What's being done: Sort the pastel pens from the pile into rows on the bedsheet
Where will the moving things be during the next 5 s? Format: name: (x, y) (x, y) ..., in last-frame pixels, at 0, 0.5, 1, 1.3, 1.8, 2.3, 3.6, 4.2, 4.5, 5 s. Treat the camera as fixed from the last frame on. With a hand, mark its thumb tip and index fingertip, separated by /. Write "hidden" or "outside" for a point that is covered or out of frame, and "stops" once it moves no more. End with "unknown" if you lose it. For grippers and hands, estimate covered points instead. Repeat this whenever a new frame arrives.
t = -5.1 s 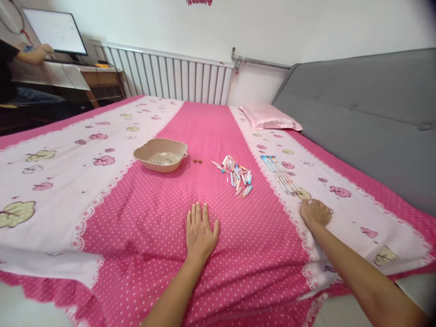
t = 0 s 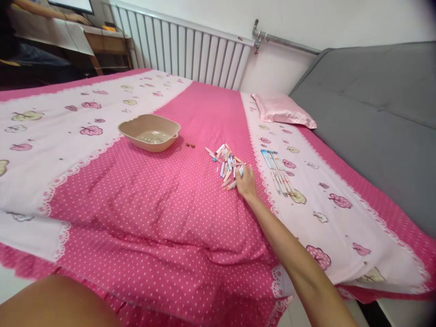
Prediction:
translucent pink pen tip section: (209, 151) (209, 151) (209, 151) (209, 151) (209, 151) (209, 151) (212, 144) (213, 144) (217, 152) (221, 158)
right hand: (237, 169)/(241, 163) (243, 148)/(244, 145) (238, 160)/(237, 156) (237, 159)/(235, 157) (237, 159)/(235, 156) (232, 153)/(231, 149) (228, 156)/(229, 153) (220, 158)/(216, 157) (229, 155)/(226, 152) (230, 154)/(228, 151)

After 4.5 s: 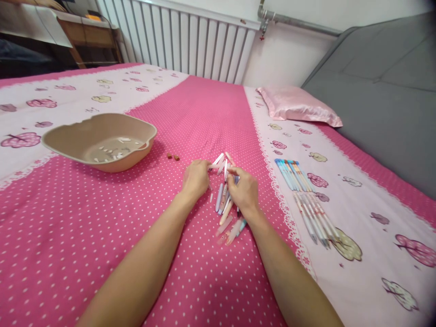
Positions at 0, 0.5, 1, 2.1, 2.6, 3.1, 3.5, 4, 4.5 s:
translucent pink pen tip section: (213, 166) (220, 175) (219, 173) hidden (232, 164) (233, 164) (238, 169) stops
white pen refill: (225, 170) (227, 169) (227, 169) (230, 170) (241, 157) (271, 151) (282, 144) (277, 145) (260, 149)
left hand: (207, 167)/(211, 168) (216, 176)/(216, 179) (214, 175)/(213, 179) (220, 181)/(216, 185) (233, 173)/(234, 183) (237, 173)/(239, 171) (236, 179)/(240, 177) (238, 180)/(241, 179) (243, 181)/(244, 180)
right hand: (230, 175)/(226, 170) (232, 174)/(230, 167) (232, 173)/(229, 167) (235, 172)/(232, 166) (239, 161)/(235, 168) (266, 149)/(257, 153) (277, 143)/(267, 147) (270, 145)/(261, 151) (249, 155)/(244, 162)

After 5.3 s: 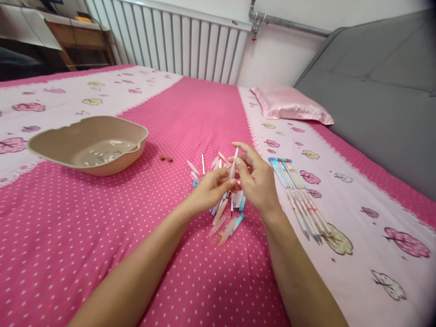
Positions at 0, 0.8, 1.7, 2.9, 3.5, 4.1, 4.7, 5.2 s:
translucent pink pen tip section: (232, 172) (216, 161) (203, 164) (199, 161) (201, 162) (203, 163) (222, 171) (227, 178)
white pen refill: (236, 156) (215, 148) (203, 151) (198, 149) (201, 150) (204, 150) (227, 163) (236, 167)
pink patterned pen barrel: hidden hidden hidden hidden hidden (237, 177) (255, 151) (255, 150)
left hand: (242, 183)/(241, 182) (222, 169)/(224, 167) (205, 168)/(213, 167) (202, 169)/(206, 166) (203, 171)/(207, 168) (204, 172)/(210, 169) (221, 182)/(225, 185) (227, 185)/(229, 191)
right hand: (239, 160)/(232, 144) (249, 157)/(249, 140) (241, 177)/(237, 172) (245, 169)/(241, 166) (240, 179)/(243, 187) (232, 184)/(243, 190) (259, 146)/(258, 153) (259, 145)/(257, 149)

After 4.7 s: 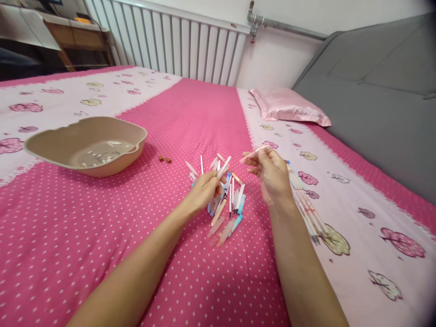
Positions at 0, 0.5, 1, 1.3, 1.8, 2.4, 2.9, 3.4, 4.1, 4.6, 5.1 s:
white pen refill: (225, 164) (234, 169) (232, 169) (231, 170) (229, 171) hidden hidden hidden hidden hidden hidden
pink patterned pen barrel: (253, 153) (253, 151) (246, 152) (241, 155) (239, 155) (239, 153) (238, 154) (239, 153) (239, 154) (234, 155) (234, 153)
left hand: (219, 183)/(224, 186) (226, 186)/(228, 192) (224, 187)/(228, 192) (223, 187)/(228, 190) (223, 187)/(229, 190) (226, 184)/(232, 187) (231, 179)/(232, 188) (233, 179)/(233, 188) (231, 179)/(233, 182) (230, 178)/(230, 175) (233, 180)/(231, 182)
right hand: (257, 148)/(256, 154) (257, 146)/(255, 151) (248, 149)/(247, 153) (241, 152)/(242, 156) (238, 154)/(238, 156) (229, 166)/(229, 156) (229, 167)/(228, 157) (229, 169)/(227, 159) (228, 170)/(226, 161) (225, 171)/(226, 168) (223, 172)/(227, 165)

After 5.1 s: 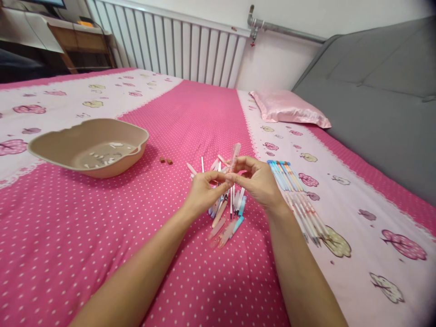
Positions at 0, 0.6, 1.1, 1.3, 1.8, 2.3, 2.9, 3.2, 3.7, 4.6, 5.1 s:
right hand: (225, 174)/(229, 167) (228, 173)/(227, 152) (229, 171)/(227, 155) (228, 172)/(227, 156) (227, 173)/(229, 154) (230, 171)/(230, 155) (230, 168)/(228, 151) (229, 170)/(230, 154) (229, 169)/(230, 152) (230, 170)/(230, 153) (228, 173)/(229, 156)

